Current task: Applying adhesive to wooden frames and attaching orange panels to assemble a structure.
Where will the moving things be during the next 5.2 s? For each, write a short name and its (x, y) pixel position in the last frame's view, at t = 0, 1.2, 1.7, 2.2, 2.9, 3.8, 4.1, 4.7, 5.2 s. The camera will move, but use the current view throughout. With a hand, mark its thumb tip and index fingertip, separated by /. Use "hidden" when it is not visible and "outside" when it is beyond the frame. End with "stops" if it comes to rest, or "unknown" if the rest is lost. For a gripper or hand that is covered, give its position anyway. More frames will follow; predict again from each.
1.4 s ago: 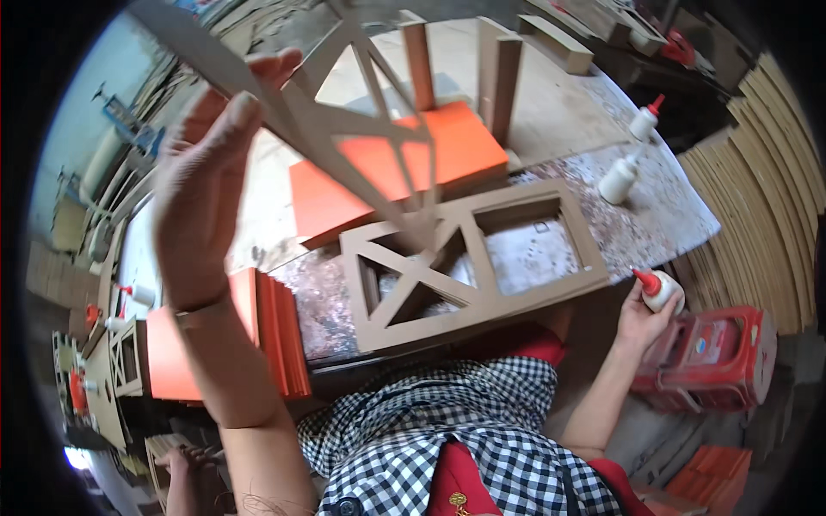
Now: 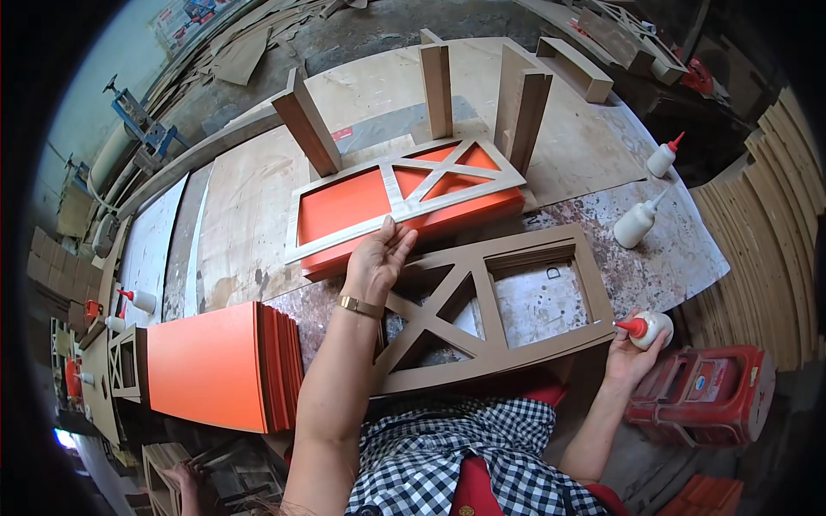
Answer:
white glue bottle with red nozzle: (650, 330) (661, 331) (664, 329) (664, 324) (614, 286) (602, 279) (552, 237) (433, 230) (405, 235)
left hand: (387, 224)/(394, 227) (309, 237)/(282, 236) (365, 242)/(336, 213) (399, 247)/(407, 227) (394, 250)/(388, 225) (437, 235)/(440, 213) (442, 231)/(445, 211) (352, 187)/(349, 171) (325, 216)/(310, 219)
right hand: (665, 332)/(650, 316) (675, 336)/(660, 316) (678, 332)/(663, 311) (675, 328)/(661, 304) (628, 290)/(613, 265) (611, 277)/(602, 257) (550, 237)/(560, 219) (420, 243)/(438, 216) (388, 252)/(405, 223)

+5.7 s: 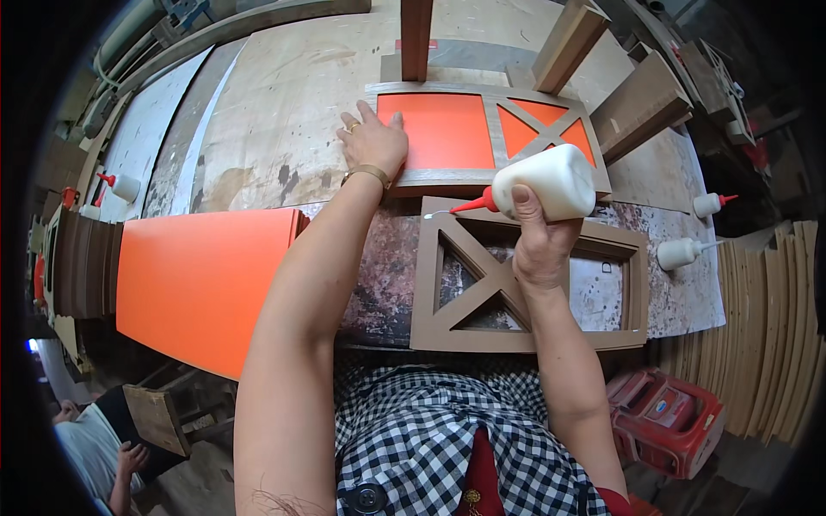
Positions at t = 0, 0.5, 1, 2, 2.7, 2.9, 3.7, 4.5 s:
white glue bottle with red nozzle: (542, 186) (639, 214) (668, 271) (696, 357) (649, 332) (612, 320) (523, 205) (617, 259)
right hand: (518, 191)/(545, 171) (626, 209)/(645, 205) unknown

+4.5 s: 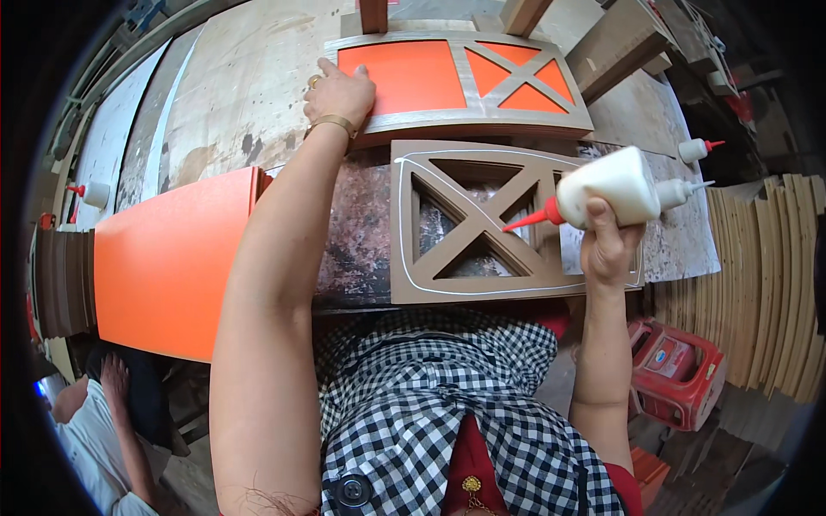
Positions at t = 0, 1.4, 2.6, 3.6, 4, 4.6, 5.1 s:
white glue bottle with red nozzle: (607, 191) (552, 145) (596, 166) (668, 239) (675, 252) (684, 255) (684, 255)
wooden frame with X brace: (542, 222) (542, 222) (542, 222) (552, 209) (575, 227) (629, 68) (543, 3)
left hand: (360, 71)/(324, 69) (356, 70)/(324, 74) (360, 72)/(325, 72) (585, 280)/(586, 259) (593, 274)/(593, 265) (760, 104)/(718, 50) unknown
right hand: (595, 204)/(621, 173) (537, 158)/(542, 136) (586, 174)/(602, 150) (668, 245)/(653, 230) (663, 264)/(651, 247) (541, 193)/(556, 142) (552, 103)/(555, 67)

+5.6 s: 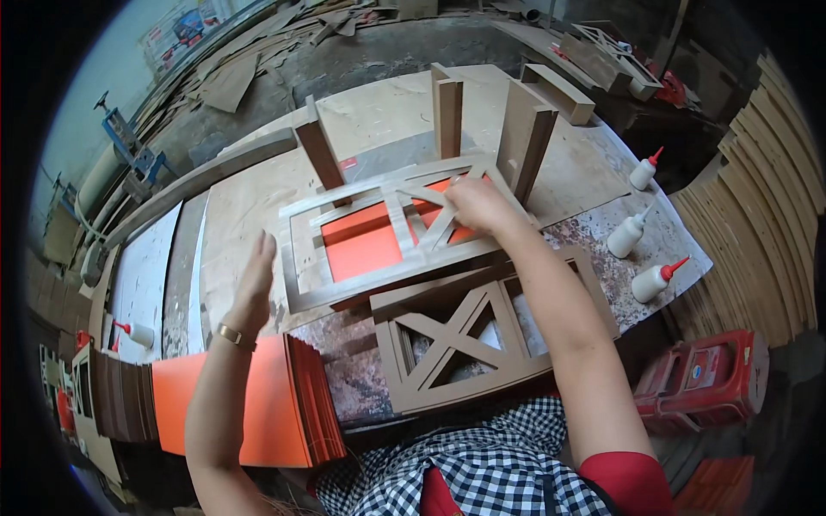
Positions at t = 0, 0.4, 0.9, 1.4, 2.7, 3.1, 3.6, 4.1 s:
wooden frame with X brace: (400, 222) (407, 218) (416, 219) (417, 219) (585, 166) (592, 153) (604, 199) (615, 203)
orange panel: (230, 400) (230, 400) (230, 400) (230, 400) (251, 398) (238, 396) (340, 247) (416, 224)
left hand: (242, 218)/(253, 211) (313, 236)/(307, 243) (329, 225)/(327, 238) (329, 215)/(335, 234) (170, 390)/(149, 383) (133, 417)/(131, 407) (212, 279)/(212, 269) (316, 223)/(310, 217)
right hand: (465, 213)/(463, 209) (462, 209)/(462, 205) (470, 215)/(463, 207) (475, 211)/(465, 194) (598, 244)/(592, 223) (608, 250)/(608, 223) (622, 273)/(626, 243) (630, 288)/(636, 261)

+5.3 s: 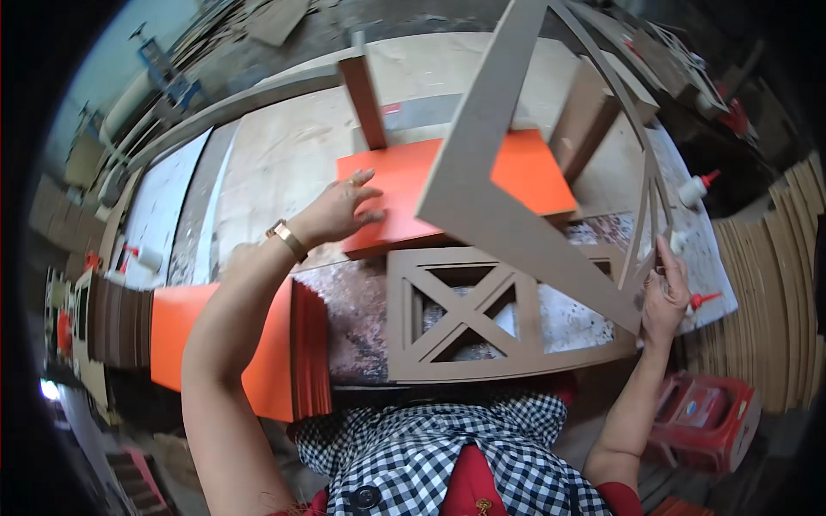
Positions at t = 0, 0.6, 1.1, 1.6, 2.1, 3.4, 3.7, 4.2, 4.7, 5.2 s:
wooden frame with X brace: (607, 193) (414, 172) (457, 164) (456, 162) (466, 167) (447, 181) (447, 181) (451, 180) (449, 177) (463, 178)
left hand: (374, 210)/(376, 192) (303, 190)/(306, 191) (351, 184)/(355, 191) (334, 181)/(345, 184) (352, 186)/(356, 185) (358, 209)/(359, 216) (355, 209)/(352, 211) (348, 200)/(348, 203) (341, 200)/(338, 207) (338, 197)/(325, 192)
right hand: (643, 274)/(652, 238) (512, 172)/(499, 154) (515, 173)/(505, 159) (499, 172)/(490, 159) (505, 180)/(500, 161) (515, 161)/(537, 143) (523, 155)/(544, 139) (518, 160)/(540, 147) (503, 167)/(529, 148) (494, 167)/(526, 150)

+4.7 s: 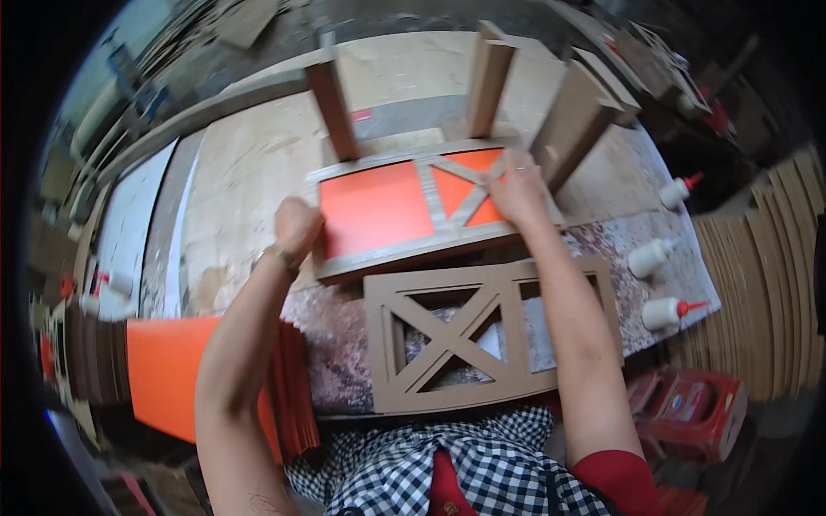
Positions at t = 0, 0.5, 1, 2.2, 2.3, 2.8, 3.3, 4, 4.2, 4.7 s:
orange panel: (191, 378) (191, 378) (216, 364) (266, 286) (323, 240) (424, 191) (426, 190) (433, 197) (444, 198) (444, 198)
left hand: (313, 217)/(311, 224) (310, 213)/(297, 207) (139, 369)/(125, 368) (150, 322)/(152, 298) (194, 289)/(196, 266) (306, 219)/(306, 212) (330, 225)/(318, 216) (361, 238)/(332, 227) (358, 235)/(334, 227) (345, 225)/(332, 207)
right hand: (484, 177)/(511, 155) (474, 176)/(508, 157) (491, 175)/(490, 166) (428, 249)/(436, 225) (478, 212)/(485, 199) (536, 179)/(540, 182) (506, 187)/(517, 176) (495, 195)/(514, 175) (567, 196)/(559, 185) (666, 324)/(659, 294)

